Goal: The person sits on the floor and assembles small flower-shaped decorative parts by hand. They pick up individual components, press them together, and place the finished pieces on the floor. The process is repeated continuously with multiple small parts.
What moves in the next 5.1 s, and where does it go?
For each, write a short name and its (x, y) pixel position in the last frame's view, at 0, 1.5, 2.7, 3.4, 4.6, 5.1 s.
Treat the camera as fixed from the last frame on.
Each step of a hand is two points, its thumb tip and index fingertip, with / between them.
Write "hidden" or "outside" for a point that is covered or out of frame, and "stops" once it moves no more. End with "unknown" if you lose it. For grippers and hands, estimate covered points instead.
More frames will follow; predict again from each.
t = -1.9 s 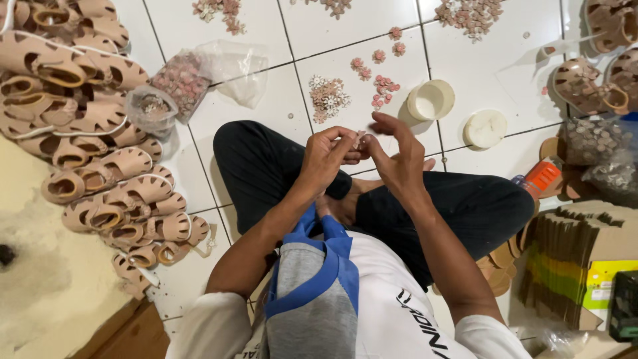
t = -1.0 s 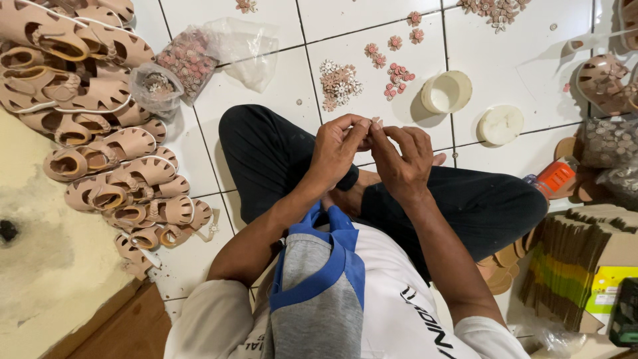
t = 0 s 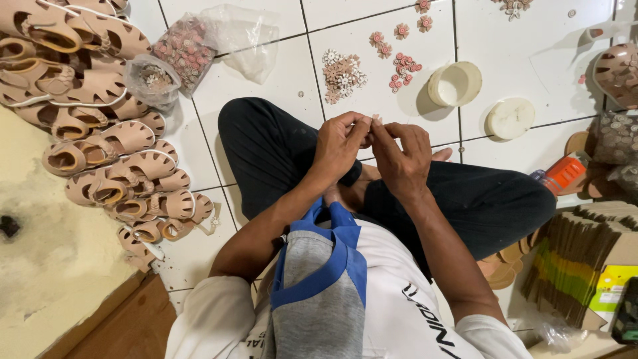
small pink layered flower ornament: (375, 121) (375, 120) (379, 131) (388, 133) (388, 136) (378, 121)
left hand: (369, 120)/(376, 125) (367, 113)/(377, 120) (371, 123)/(382, 130) (379, 125)/(382, 128) (385, 131)/(382, 129) (376, 117)/(376, 119)
right hand: (378, 134)/(375, 120) (392, 121)/(412, 103) (389, 129)/(405, 103) (402, 130)/(417, 108) (399, 130)/(408, 107) (388, 114)/(398, 92)

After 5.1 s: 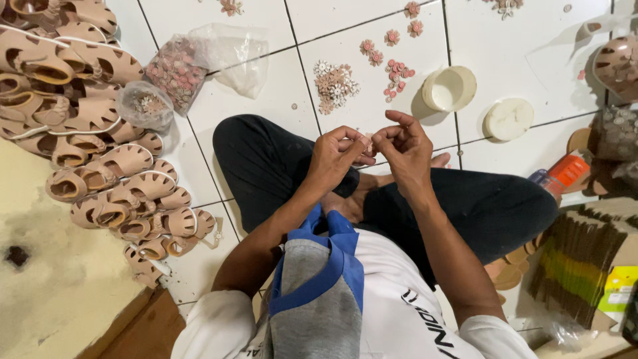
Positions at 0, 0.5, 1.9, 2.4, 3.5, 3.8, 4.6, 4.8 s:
small pink layered flower ornament: (368, 145) (391, 61) (395, 47) hidden (393, 56) stops
small pink layered flower ornament: hidden hidden hidden hidden hidden (354, 95) (351, 139) (352, 141)
left hand: (366, 140)/(367, 139) (338, 132)/(338, 131) (339, 137)/(342, 140) (340, 139)/(343, 143) (325, 118)/(328, 122) (327, 119)/(331, 125) (350, 136)/(347, 136) (349, 138)/(349, 128)
right hand: (377, 137)/(387, 114) (395, 44)/(407, 12) (399, 42)/(414, 9) (399, 42)/(418, 9) (346, 90)/(359, 54) (354, 95)/(362, 64) (420, 113)/(431, 93) (419, 107)/(431, 89)

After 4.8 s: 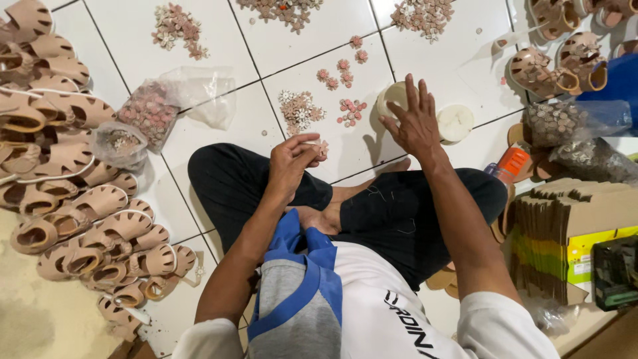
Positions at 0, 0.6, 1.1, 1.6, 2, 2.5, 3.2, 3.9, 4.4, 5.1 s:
small pink layered flower ornament: (320, 151) (321, 148) (344, 147) (342, 148) (343, 147) (340, 147) (330, 155) (313, 150) (326, 150) (330, 153)
left hand: (317, 148)/(317, 140) (318, 146)/(319, 143) (342, 148)/(343, 146) (334, 145)/(344, 150) (333, 146)/(345, 151) (332, 148)/(342, 151) (324, 150)/(331, 156) (303, 145)/(314, 150) (318, 145)/(330, 149) (323, 149)/(334, 152)
right hand: (376, 115)/(384, 100) (392, 97)/(393, 96) (355, 146)/(359, 127) (348, 157)/(346, 147) (351, 159)/(343, 149) (346, 163)/(339, 149) (360, 144)/(366, 126) (335, 118)/(337, 98) (336, 148)/(351, 125) (337, 151)/(349, 128)

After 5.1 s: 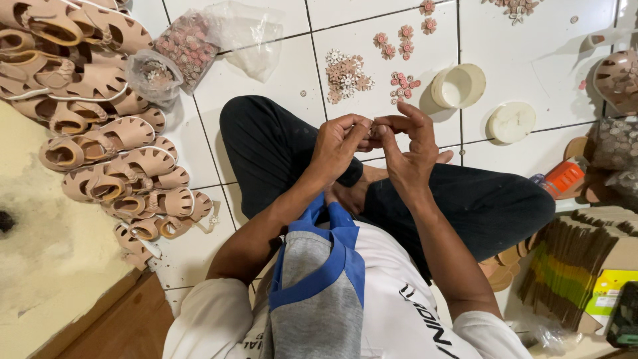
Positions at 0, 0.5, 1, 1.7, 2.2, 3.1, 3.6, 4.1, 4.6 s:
small pink layered flower ornament: (374, 129) (376, 129) (380, 134) (380, 135) (379, 137) (376, 138) (396, 26) (383, 18) (383, 18)
left hand: (367, 122)/(377, 128) (368, 124)/(378, 131) (377, 132)/(380, 133) (373, 127)/(376, 130) (371, 131)/(373, 134) (379, 137)/(381, 139) (357, 116)/(357, 113) (348, 108)/(352, 116) (338, 103)/(338, 116)
right hand: (382, 128)/(402, 105) (397, 128)/(414, 108) (391, 128)/(409, 105) (397, 128)/(411, 106) (396, 131)/(407, 108) (389, 133)/(406, 107) outside (407, 39)/(422, 8) (361, 81)/(373, 56)

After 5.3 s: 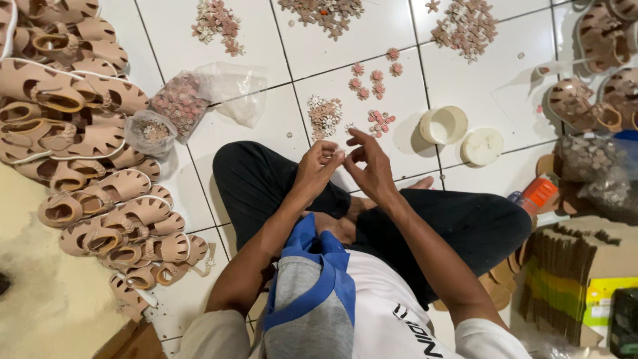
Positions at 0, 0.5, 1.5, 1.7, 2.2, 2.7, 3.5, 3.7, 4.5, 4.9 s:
small pink layered flower ornament: (339, 154) (348, 161) (357, 159) (357, 161) (359, 160) (363, 167) (366, 162) (365, 161) (356, 167) (347, 162)
left hand: (340, 154)/(335, 148) (345, 156)/(346, 155) (351, 153)/(353, 153) (353, 158)/(355, 156) (352, 154)/(356, 153) (358, 159)/(365, 167) (357, 159)/(367, 167) (358, 159)/(367, 166) (348, 160)/(358, 170) (339, 156)/(348, 166)
right hand: (342, 157)/(351, 128) (423, 128)/(438, 115) (487, 116)/(457, 119) (429, 128)/(446, 121) (435, 129)/(436, 128) (371, 164)/(381, 143) (371, 178)/(366, 165) (370, 176)/(364, 162) (398, 155)/(412, 137) (378, 129)/(385, 110)

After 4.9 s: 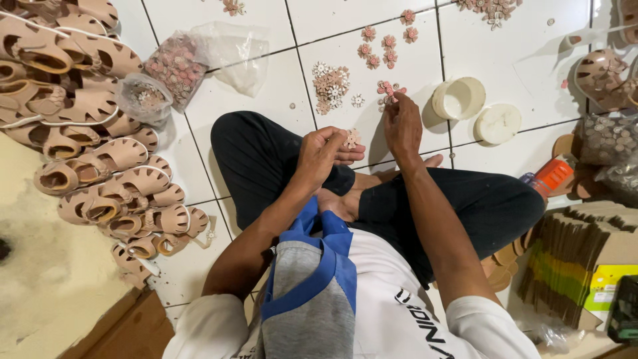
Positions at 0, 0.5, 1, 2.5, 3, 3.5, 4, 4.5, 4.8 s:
small pink layered flower ornament: (352, 138) (351, 138) (349, 139) (367, 141) (376, 142) (372, 144) stops
left hand: (343, 130)/(352, 142) (342, 131)/(352, 142) (340, 132)/(350, 143) (361, 135)/(372, 142) (368, 139)/(372, 144) (367, 147)/(369, 148) (372, 145)/(371, 148) stops
right hand: (386, 103)/(395, 82) (382, 105)/(392, 81) (381, 102)/(393, 81) (379, 135)/(390, 112) (389, 136)/(400, 117) (379, 144)/(393, 118) (383, 147)/(395, 120) stops

